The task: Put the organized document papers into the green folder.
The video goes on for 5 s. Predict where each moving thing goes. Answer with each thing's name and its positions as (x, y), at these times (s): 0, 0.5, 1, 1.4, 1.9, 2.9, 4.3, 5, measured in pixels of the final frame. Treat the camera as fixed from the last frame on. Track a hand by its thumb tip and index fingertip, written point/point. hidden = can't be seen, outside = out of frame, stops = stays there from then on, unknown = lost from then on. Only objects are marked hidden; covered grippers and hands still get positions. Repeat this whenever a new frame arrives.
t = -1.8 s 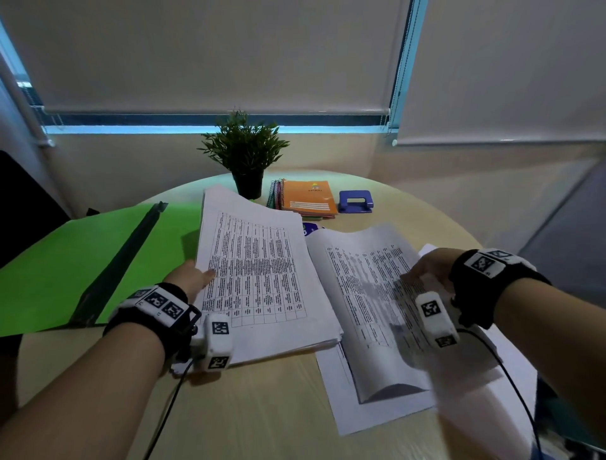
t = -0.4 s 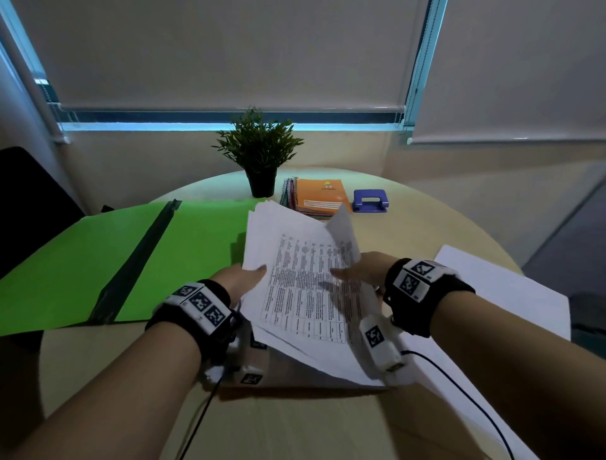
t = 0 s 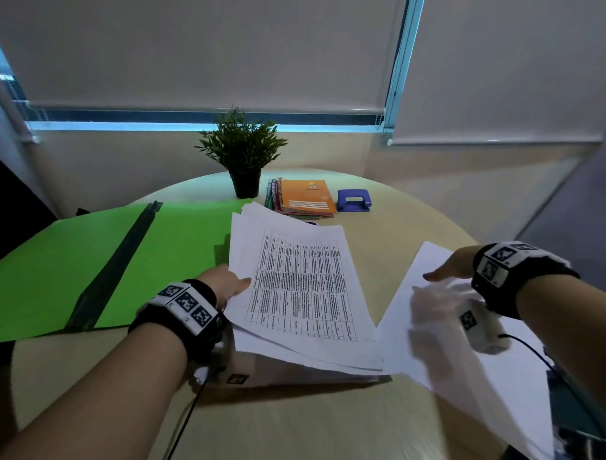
stack of printed papers: (301, 289) (299, 290) (300, 290) (300, 290) (301, 304) (298, 276) (318, 181) (320, 184)
printed paper sheet: (464, 341) (415, 284) (434, 295) (365, 214) (327, 270) (298, 266) hidden hidden
left hand: (250, 276)/(239, 273) (248, 276)/(234, 274) (246, 276)/(233, 275) (247, 274)/(234, 275) (249, 279)/(238, 277) (251, 266)/(236, 255) (275, 171)/(256, 160) (247, 164)/(251, 158)
right hand: (425, 279)/(451, 275) (355, 278)/(381, 280) (388, 275)/(390, 270) (386, 211)/(387, 219) (368, 239)/(378, 243) (344, 261)/(357, 273) (388, 106)/(433, 16) (380, 141)/(391, 125)

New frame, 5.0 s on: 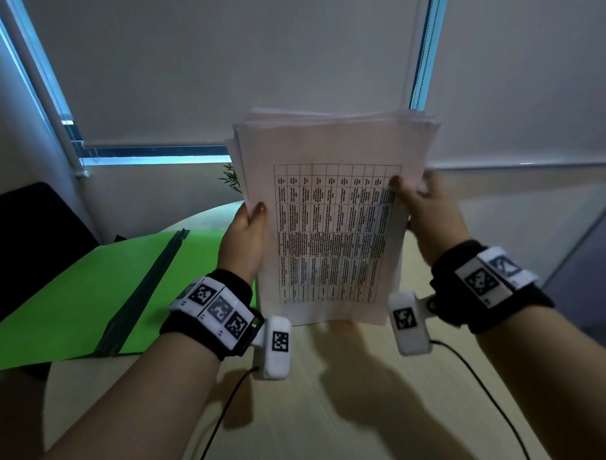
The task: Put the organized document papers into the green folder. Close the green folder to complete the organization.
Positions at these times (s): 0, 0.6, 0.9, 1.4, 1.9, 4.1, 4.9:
green folder: (144, 292) (144, 292) (144, 292) (144, 292) (144, 292) (269, 385) (264, 369)
stack of printed papers: (331, 220) (337, 228) (341, 207) (333, 227) (341, 283) (350, 334) (341, 342)
left hand: (261, 203)/(266, 196) (278, 186)/(252, 165) (271, 179)/(262, 161) (276, 241)/(274, 239) (293, 279)/(286, 274) (275, 347)/(268, 312) (179, 315)/(151, 309)
right hand: (390, 179)/(402, 162) (380, 209)/(391, 194) (392, 197)/(401, 182) (375, 256)/(375, 244) (384, 293)/(379, 273) (395, 322)/(384, 310) (383, 324)/(387, 333)

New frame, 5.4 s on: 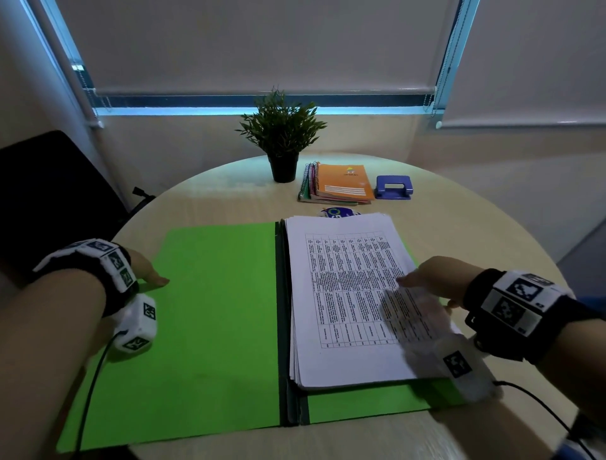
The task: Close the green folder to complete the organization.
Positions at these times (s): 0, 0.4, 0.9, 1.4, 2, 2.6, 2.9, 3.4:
green folder: (287, 318) (281, 310) (284, 306) (374, 288) (367, 301) (255, 278) (216, 260) (211, 238)
left hand: (168, 266)/(139, 268) (159, 203)/(142, 210) (266, 179)/(271, 174) (351, 246)/(365, 220) (316, 280)/(300, 252) (228, 275)/(199, 251) (186, 247)/(160, 230) (184, 224)/(159, 235)
right hand: (396, 277)/(411, 286) (395, 274)/(405, 276) (392, 246)/(401, 243) (428, 238)/(405, 198) (427, 287)/(425, 288) (300, 266)/(310, 272) (250, 259)/(261, 257) (238, 244)/(248, 241)

